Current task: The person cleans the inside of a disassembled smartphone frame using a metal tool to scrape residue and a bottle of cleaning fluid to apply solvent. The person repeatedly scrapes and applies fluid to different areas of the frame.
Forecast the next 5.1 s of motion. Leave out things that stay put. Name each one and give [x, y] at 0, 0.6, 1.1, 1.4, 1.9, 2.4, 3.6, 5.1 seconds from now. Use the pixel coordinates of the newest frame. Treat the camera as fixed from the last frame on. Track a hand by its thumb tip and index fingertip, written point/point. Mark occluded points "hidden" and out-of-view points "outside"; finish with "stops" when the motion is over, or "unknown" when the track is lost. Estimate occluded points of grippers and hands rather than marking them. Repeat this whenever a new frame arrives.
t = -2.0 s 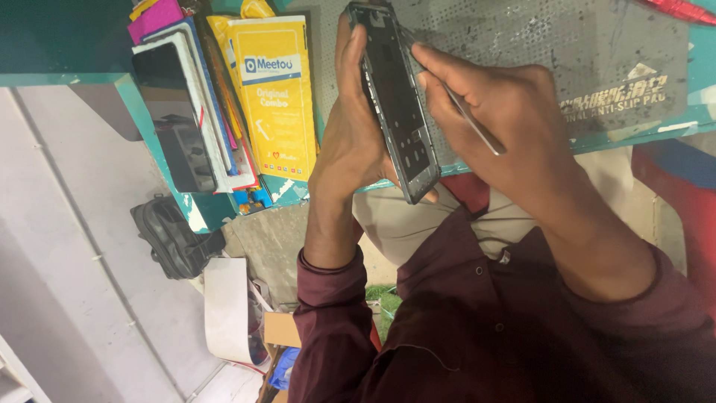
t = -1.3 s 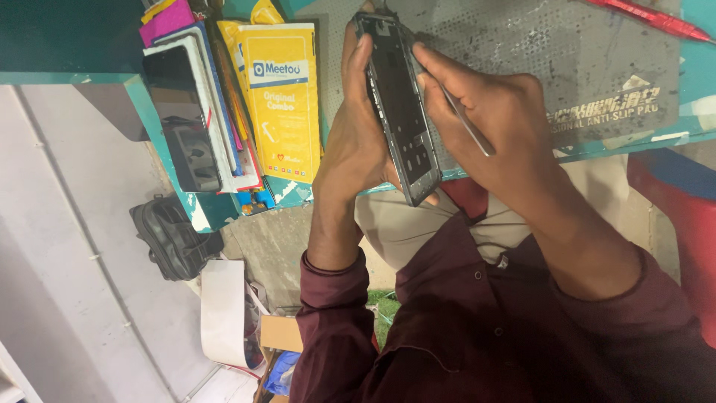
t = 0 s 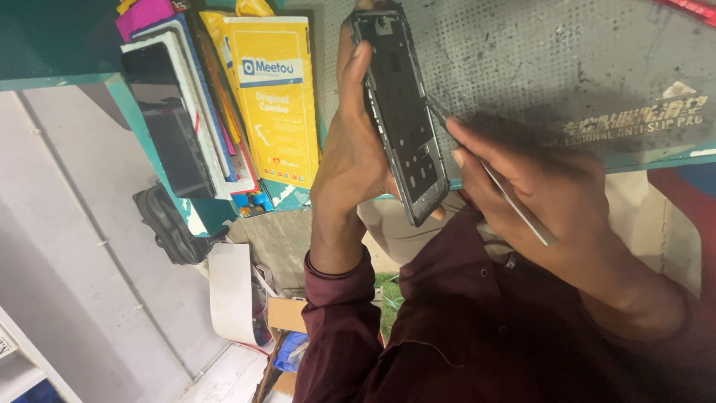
black smartphone frame: [401, 115] [407, 108] [408, 108] [409, 107] [410, 107] [411, 107] [420, 98] [402, 98]
metal tweezers: [492, 175] [511, 188] [495, 177] [504, 187] [500, 184] [495, 187] [535, 173] [500, 206]
left hand: [445, 180]/[356, 49] [444, 186]/[363, 47] [447, 146]/[362, 37] [447, 190]/[361, 37] [455, 184]/[362, 35] [439, 131]/[370, 31] [443, 185]/[381, 35] [450, 176]/[358, 25]
right hand: [454, 161]/[447, 121] [473, 169]/[470, 139] [461, 148]/[463, 121] [467, 156]/[466, 127] [468, 154]/[473, 130] [463, 157]/[464, 131] [472, 137]/[491, 106] [474, 185]/[482, 163]

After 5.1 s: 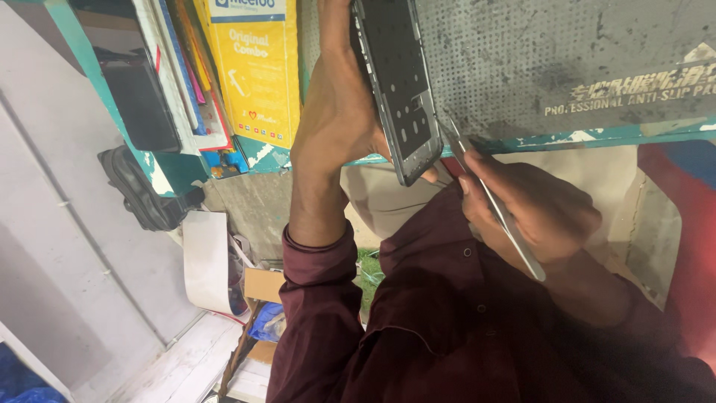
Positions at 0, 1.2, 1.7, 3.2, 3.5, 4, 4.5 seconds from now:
metal tweezers: [492, 198] [500, 209] [502, 206] [497, 186] [511, 201] [486, 143] [485, 59]
left hand: [441, 162]/outside [434, 164]/outside [436, 161]/outside [430, 164]/[336, 3] [445, 159]/outside [435, 168]/outside [436, 176]/outside
right hand: [466, 173]/[478, 150] [470, 182]/[478, 155] [472, 182]/[485, 160] [457, 151]/[467, 128] [457, 154]/[470, 125] [458, 104]/[458, 83] [449, 25]/[455, 28]

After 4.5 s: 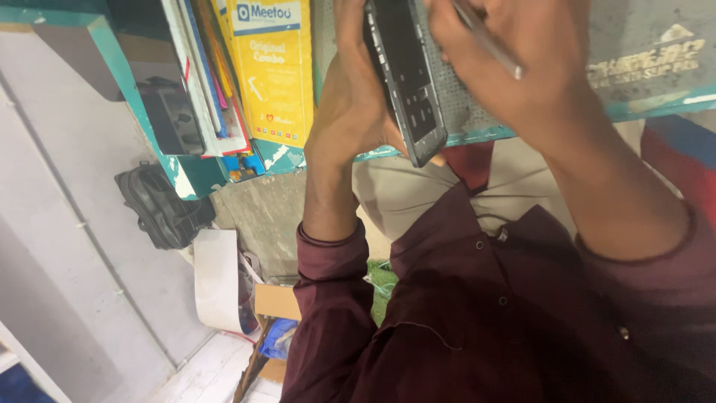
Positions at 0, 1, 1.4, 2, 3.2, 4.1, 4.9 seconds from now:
black smartphone frame: [403, 60] [359, 136] [306, 251] [331, 234] [336, 203] [342, 180] [318, 168]
metal tweezers: [475, 25] outside stops
green toothbrush: hidden hidden hidden hidden [442, 279] [445, 204] outside
left hand: [439, 162]/outside [307, 90]/[277, 3] [386, 319]/[177, 206] [384, 248]/[222, 165] [401, 208]/[238, 138] [398, 172]/[235, 119] [216, 115]/[227, 9]

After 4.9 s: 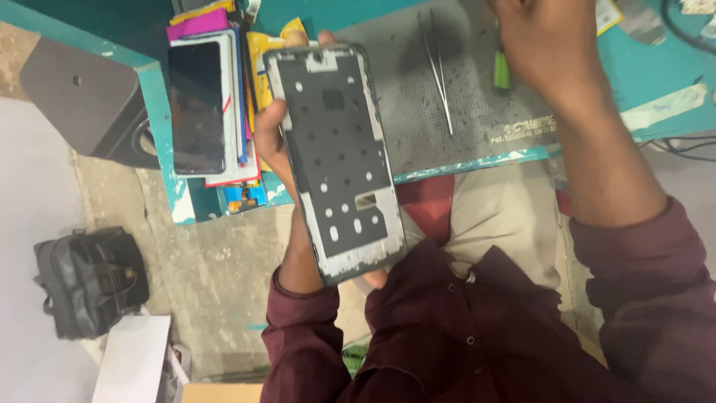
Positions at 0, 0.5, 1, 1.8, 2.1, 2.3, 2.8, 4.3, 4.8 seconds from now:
black smartphone frame: [335, 160] [345, 173] [335, 136] [358, 134] [362, 129] [378, 123] [401, 109] [348, 110] [337, 115]
green toothbrush: [429, 25] outside stops
left hand: [274, 105]/[300, 45] [282, 114]/[323, 40] [371, 197]/[284, 87] [392, 210]/[319, 138] [383, 180]/[334, 104] [404, 174]/[369, 118] [419, 150]/[410, 87] [352, 150]/[317, 55] [394, 191]/[292, 106]

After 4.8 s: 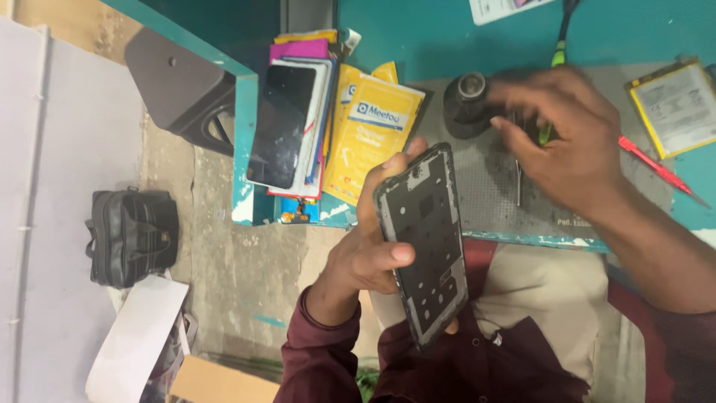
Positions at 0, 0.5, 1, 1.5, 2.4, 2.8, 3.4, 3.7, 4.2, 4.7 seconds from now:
black smartphone frame: [425, 243] [411, 252] [415, 241] [421, 240] [413, 247] [408, 249] [411, 244] [412, 243] [420, 241] [425, 239]
black cleaner bottle with white label: [470, 105] [493, 74] [565, 62] [586, 72] [589, 74] [590, 79] [600, 81] [602, 82] [609, 84] [609, 91]
left hand: [456, 313]/[398, 250] [452, 275]/[373, 219] [444, 332]/[381, 220] [443, 335]/[389, 214] [367, 207]/[412, 138] [363, 205]/[407, 139] [362, 205]/[407, 136] [363, 203]/[407, 132] [419, 321]/[393, 193] [434, 337]/[398, 216]
right hand: [487, 132]/[504, 100] [457, 113]/[480, 38] [518, 86]/[536, 65] [546, 100]/[555, 87] [553, 101]/[562, 102] [542, 109]/[564, 112] [563, 105]/[568, 112] [593, 129]/[578, 115] [590, 107]/[569, 102] [610, 129]/[570, 126]

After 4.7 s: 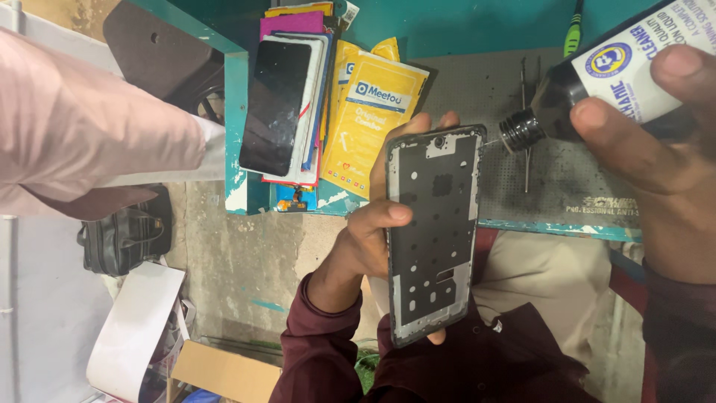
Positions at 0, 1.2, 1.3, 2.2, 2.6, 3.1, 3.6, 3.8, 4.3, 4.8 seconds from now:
black smartphone frame: [433, 233] [435, 231] [435, 230] [433, 226] [430, 225] [426, 227] [422, 225] [419, 222] [416, 217] [405, 207]
black cleaner bottle with white label: [626, 74] [627, 80] [627, 79] [622, 90] [616, 96] [614, 106] [607, 116] [605, 121] [607, 130] [599, 135]
left hand: [441, 333]/[405, 209] [444, 331]/[412, 214] [446, 331]/[411, 213] [448, 321]/[406, 208] [452, 314]/[404, 205] [446, 323]/[395, 205] [448, 320]/[390, 204] [448, 322]/[386, 202] [450, 313]/[381, 197] [456, 249]/[372, 187]
right hand: [626, 115]/[587, 111] [615, 117]/[591, 100] [620, 123]/[593, 103] [581, 122]/[558, 105] [564, 122]/[544, 104] [607, 141]/[580, 113] [585, 130]/[570, 97] [581, 137]/[569, 103] [574, 151]/[566, 113] [565, 169]/[559, 131]

